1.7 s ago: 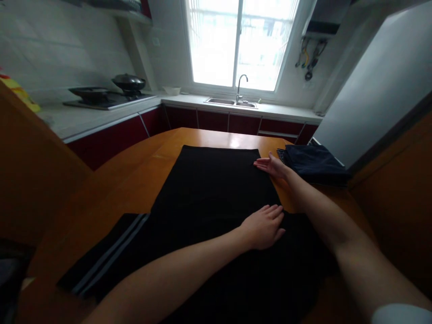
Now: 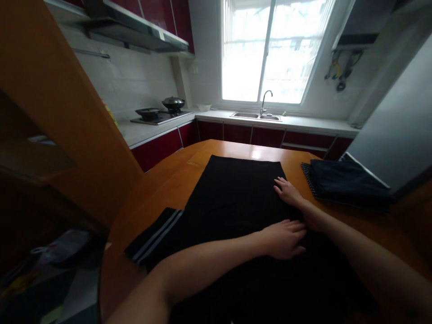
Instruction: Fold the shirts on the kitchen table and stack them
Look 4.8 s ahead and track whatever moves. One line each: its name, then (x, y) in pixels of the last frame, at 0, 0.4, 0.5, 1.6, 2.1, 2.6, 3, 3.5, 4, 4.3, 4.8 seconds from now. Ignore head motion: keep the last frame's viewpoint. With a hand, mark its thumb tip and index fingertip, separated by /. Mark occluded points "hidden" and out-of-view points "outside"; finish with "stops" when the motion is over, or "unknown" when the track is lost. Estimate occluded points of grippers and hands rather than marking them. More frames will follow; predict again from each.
black polo shirt with striped sleeve: (244, 225) (244, 226) (243, 225) (241, 236) (242, 234) (243, 237) (243, 239) (245, 240) (246, 249) (245, 239) (243, 236)
left hand: (307, 254)/(307, 234) (259, 204)/(260, 191) (242, 197)/(241, 186) (239, 266)/(247, 235) (196, 240)/(202, 220) (193, 287)/(206, 255) outside/(219, 292) outside outside (244, 244)/(251, 226) (248, 240)/(244, 215)
right hand: (274, 187)/(273, 181) (275, 188)/(275, 181) (275, 188)/(275, 181) (245, 262)/(242, 234) unknown

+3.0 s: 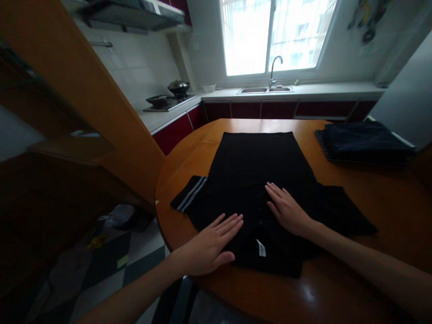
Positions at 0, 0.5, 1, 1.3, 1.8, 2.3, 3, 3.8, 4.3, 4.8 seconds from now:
left hand: (235, 256)/(243, 221) (236, 265)/(252, 237) (234, 267)/(251, 245) (260, 193)/(264, 181) (263, 192)/(258, 175) (264, 196)/(264, 181) (263, 195)/(264, 181) (261, 194)/(263, 181) (263, 195)/(264, 182) (247, 182)/(242, 171)
right hand: (268, 204)/(262, 188) (289, 276)/(273, 236) (294, 278)/(277, 248) (264, 195)/(260, 180) (269, 192)/(275, 178) (265, 195)/(267, 181) (268, 194)/(271, 178) (270, 183)/(274, 171) (271, 185)/(273, 172) (269, 188)/(269, 175)

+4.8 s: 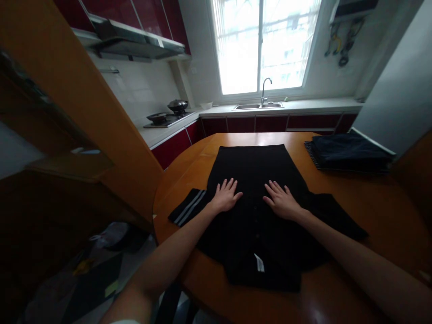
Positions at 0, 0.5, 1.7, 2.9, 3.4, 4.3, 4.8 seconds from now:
left hand: (244, 193)/(239, 182) (254, 200)/(256, 188) (254, 203)/(259, 191) (283, 201)/(287, 204) (300, 229)/(313, 222) (328, 288)/(347, 252) (329, 296)/(356, 279)
right hand: (265, 198)/(265, 186) (314, 189)/(315, 184) (320, 188)/(314, 180) (303, 186)/(300, 185) (301, 187)/(301, 189) (301, 186)/(302, 188) (292, 184)/(288, 172)

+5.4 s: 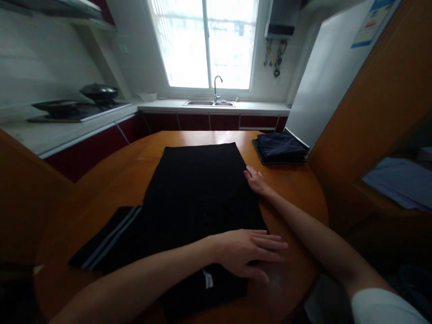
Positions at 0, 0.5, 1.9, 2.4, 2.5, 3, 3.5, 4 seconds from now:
left hand: (270, 277)/(288, 258) (247, 212)/(241, 191) (277, 297)/(283, 253) (265, 237)/(269, 218) (266, 245)/(270, 222) (268, 262)/(277, 237) (261, 227)/(263, 212) (257, 228)/(254, 208)
right hand: (245, 171)/(245, 167) (240, 183)/(236, 174) (237, 187)/(235, 177) (251, 171)/(248, 164) (251, 171)/(247, 164) (239, 184)/(238, 174) (243, 180)/(240, 170) (242, 182)/(242, 172)

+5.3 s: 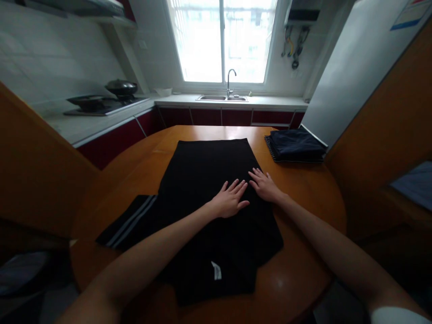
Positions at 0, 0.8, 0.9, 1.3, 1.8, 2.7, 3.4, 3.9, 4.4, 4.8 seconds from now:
left hand: (249, 203)/(249, 186) (122, 225)/(112, 220) (115, 232)/(103, 233) (122, 230)/(113, 236) (166, 212)/(166, 208) (150, 209)/(163, 200) (160, 232)/(171, 213) (164, 208)/(173, 191) (181, 211)/(184, 202) (186, 204)/(192, 194)
right hand: (250, 181)/(247, 172) (245, 175)/(241, 166) (234, 175)/(229, 168) (164, 238)/(154, 229) (174, 185)/(173, 191) (181, 200)/(178, 186) (196, 181)/(192, 177) (232, 163)/(229, 163) (199, 207)/(195, 210) (190, 227)/(185, 224)

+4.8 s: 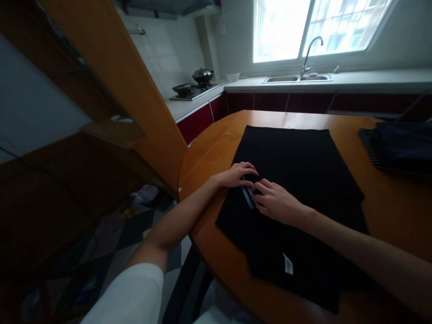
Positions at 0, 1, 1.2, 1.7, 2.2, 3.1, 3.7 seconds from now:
left hand: (253, 185)/(259, 177) (235, 220)/(242, 207) (221, 221)/(227, 216) (215, 201)/(225, 199) (236, 235)/(245, 208) (222, 262)/(233, 227) (246, 193)/(249, 178)
right hand: (258, 206)/(254, 202) (265, 201)/(259, 201) (265, 201)/(259, 201) (263, 195)/(254, 192) (237, 189)/(230, 176) (230, 174)/(228, 161) (248, 182)/(243, 171)

